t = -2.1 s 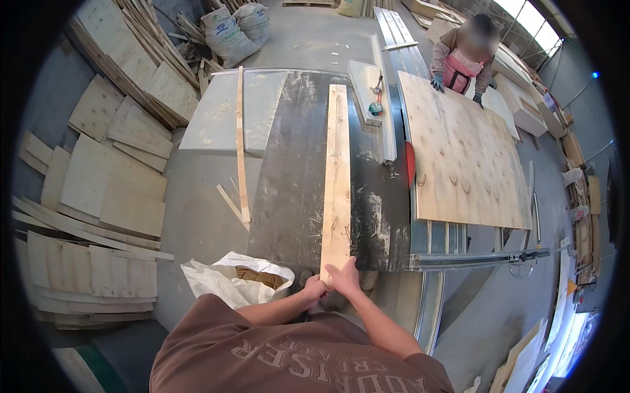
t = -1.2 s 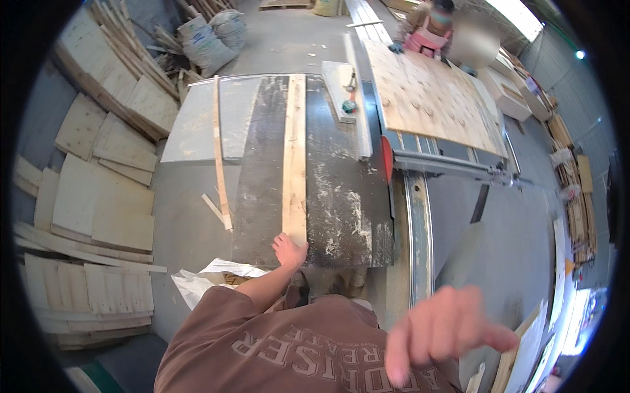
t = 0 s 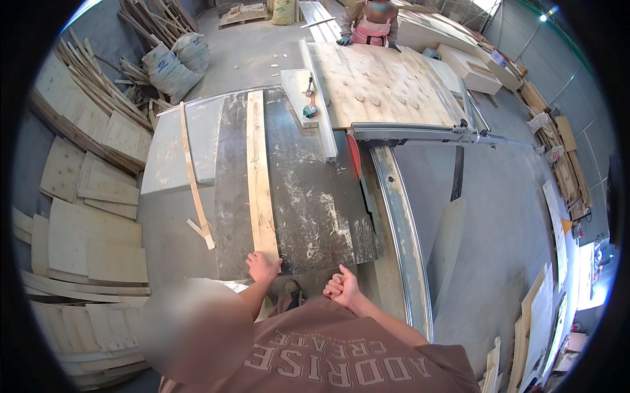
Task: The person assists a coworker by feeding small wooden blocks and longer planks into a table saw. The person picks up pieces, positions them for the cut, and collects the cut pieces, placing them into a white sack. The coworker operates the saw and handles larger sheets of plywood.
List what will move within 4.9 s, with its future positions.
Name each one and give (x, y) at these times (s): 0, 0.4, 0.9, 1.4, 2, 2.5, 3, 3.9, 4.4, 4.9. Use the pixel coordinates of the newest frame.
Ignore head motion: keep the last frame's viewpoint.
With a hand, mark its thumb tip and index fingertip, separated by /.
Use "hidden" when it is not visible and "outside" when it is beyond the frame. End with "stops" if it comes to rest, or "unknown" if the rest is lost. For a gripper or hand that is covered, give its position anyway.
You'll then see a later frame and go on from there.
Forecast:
long plywood strip: hidden hidden hidden hidden (356, 131) (356, 131) (356, 131) (404, 234) (419, 271) (421, 280)
left hand: (280, 263)/(258, 256) (287, 259)/(268, 241) (309, 265)/(296, 245) (311, 264)/(300, 243) (310, 260)/(300, 240) (306, 264)/(297, 243) (302, 272)/(295, 252) (346, 280)/(343, 263) (352, 283)/(344, 270) (362, 288)/(357, 283)
right hand: (342, 261)/(343, 280) (333, 266)/(336, 272) (329, 262)/(331, 267) (327, 258)/(326, 262) (325, 254)/(325, 257) (344, 240)/(345, 247) (361, 236)/(357, 246) (358, 272)/(356, 274) (361, 292)/(360, 292) (366, 317)/(365, 317)

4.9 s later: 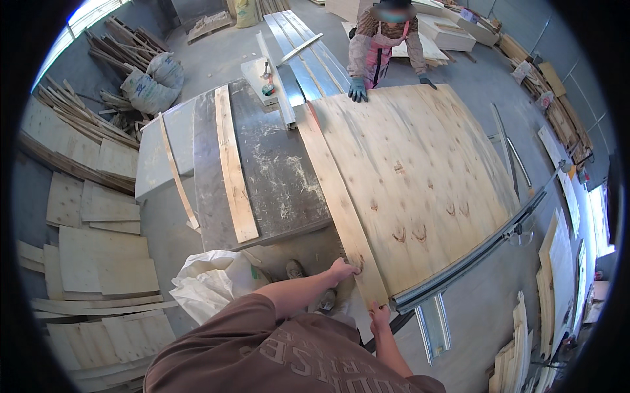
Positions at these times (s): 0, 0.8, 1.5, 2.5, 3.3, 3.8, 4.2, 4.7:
long plywood strip: (338, 199) (240, 143) (191, 126) (202, 143) (201, 147) (202, 148) (204, 149) (208, 151)
left hand: (359, 271)/(354, 267) (296, 224)/(293, 221) (244, 185)/(226, 192) (250, 209)/(222, 198) (252, 217)/(227, 208) (252, 217)/(228, 207) stops
right hand: (373, 302)/(373, 302) (332, 280)/(332, 280) (245, 238)/(248, 239) (250, 238)/(257, 236) (255, 253)/(254, 239) (258, 258)/(258, 245) stops

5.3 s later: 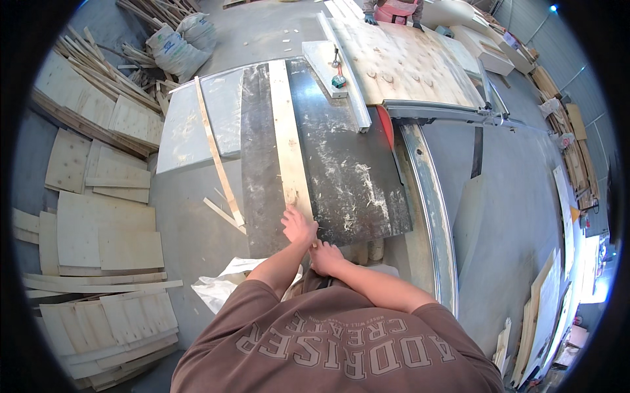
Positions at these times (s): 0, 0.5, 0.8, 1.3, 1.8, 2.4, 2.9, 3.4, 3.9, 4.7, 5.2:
long plywood strip: hidden hidden (376, 94) (376, 94) (376, 94) (418, 162) (427, 183) (420, 195) (424, 218) (321, 121) (297, 123)
left hand: (313, 225)/(287, 207) (313, 230)/(286, 213) (315, 232)/(287, 215) (322, 241)/(309, 228) (327, 245)/(319, 234) (361, 254)/(356, 246) (386, 253)/(380, 247) (389, 242)/(386, 241) (399, 284)/(400, 280) (326, 191)/(308, 183) (309, 191)/(293, 186)
right hand: (315, 264)/(314, 247) (316, 265)/(315, 251) (335, 256)/(334, 250) (380, 237)/(381, 240) (388, 236)/(393, 232) (393, 244)/(397, 226) (395, 266)/(404, 252) (398, 287)/(406, 274) (410, 337)/(421, 325) (325, 205)/(346, 180) (306, 206)/(320, 186)

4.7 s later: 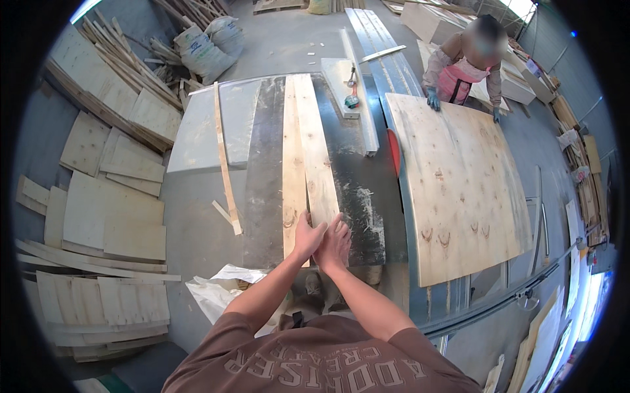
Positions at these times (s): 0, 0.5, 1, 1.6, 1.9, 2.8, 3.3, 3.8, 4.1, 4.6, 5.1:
long plywood strip: (317, 157) (294, 156) (292, 162) (291, 162) (293, 161) (293, 171) stops
left hand: (324, 224)/(308, 210) (306, 222)/(292, 212) (310, 244)/(281, 232) (303, 253)/(282, 244) (300, 254)/(280, 240) (331, 292)/(324, 279) (323, 368)/(326, 363) (330, 377)/(331, 371) (333, 375)/(334, 370) (327, 371)/(330, 366) (335, 347)/(337, 342)
right hand: (319, 240)/(345, 217) (301, 237)/(319, 217) (312, 251)/(310, 241) (304, 251)/(308, 239) (305, 254)/(310, 241) (346, 343)/(345, 344) (347, 382)/(346, 381) (347, 384)/(345, 383) (348, 382)/(347, 382) (346, 375)/(344, 374) (363, 340)/(361, 341)

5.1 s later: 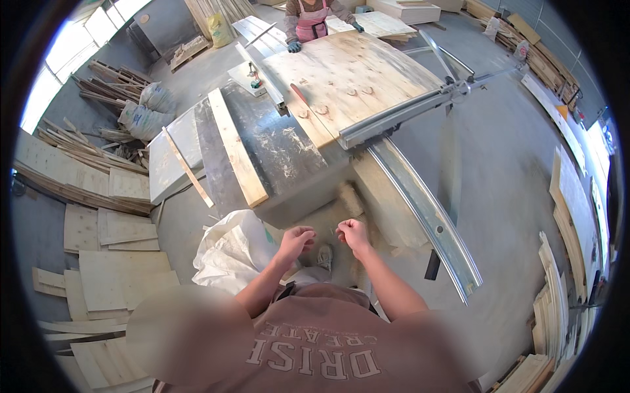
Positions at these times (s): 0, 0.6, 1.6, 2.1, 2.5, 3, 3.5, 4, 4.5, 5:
long plywood strip: (293, 102) (297, 108) (322, 133) (341, 156) (282, 130) (234, 142) (246, 166) (264, 198) (279, 218) (286, 218)
left hand: (310, 232)/(314, 231) (309, 209)/(311, 209) (350, 195)/(341, 193) (369, 219)/(369, 217) (322, 186)/(309, 185) (278, 193)/(259, 200) (289, 214)/(266, 216) (305, 254)/(278, 251) (325, 278)/(290, 271) (365, 299)/(351, 286)
right hand: (339, 225)/(338, 227) (335, 176)/(343, 183) (370, 213)/(371, 212) (402, 272)/(405, 267) (358, 248)/(357, 249) (316, 236)/(315, 242) (394, 289)/(392, 296) (405, 314)/(402, 319) (411, 329)/(408, 334) (415, 339)/(415, 338)

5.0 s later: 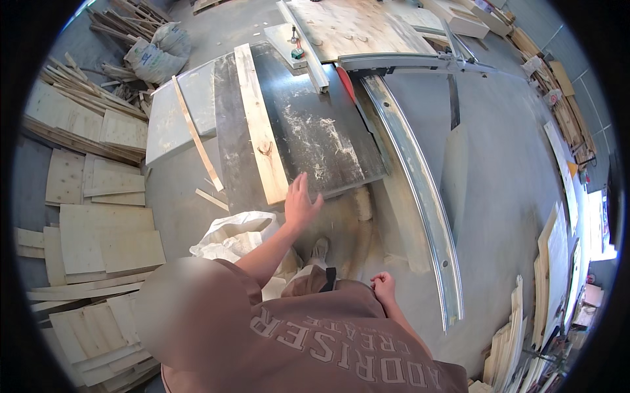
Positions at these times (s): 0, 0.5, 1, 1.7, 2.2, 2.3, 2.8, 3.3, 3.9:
long plywood strip: hidden hidden hidden hidden hidden hidden (404, 143) (404, 143) (388, 127)
left hand: (318, 195)/(305, 176) (350, 248)/(349, 224) (329, 272)/(326, 259) (338, 274)/(337, 266) (338, 276)/(336, 268) (336, 278)/(335, 270) (335, 277)/(334, 268) (328, 252)/(327, 245) (329, 222)/(328, 216)
right hand: (375, 279)/(374, 277) (346, 282)/(346, 272) (386, 276)/(381, 278) (360, 287)/(360, 291) (359, 286)/(358, 289) (358, 288)/(357, 291) (354, 288)/(353, 291) (360, 240)/(359, 243) (373, 188)/(372, 195)

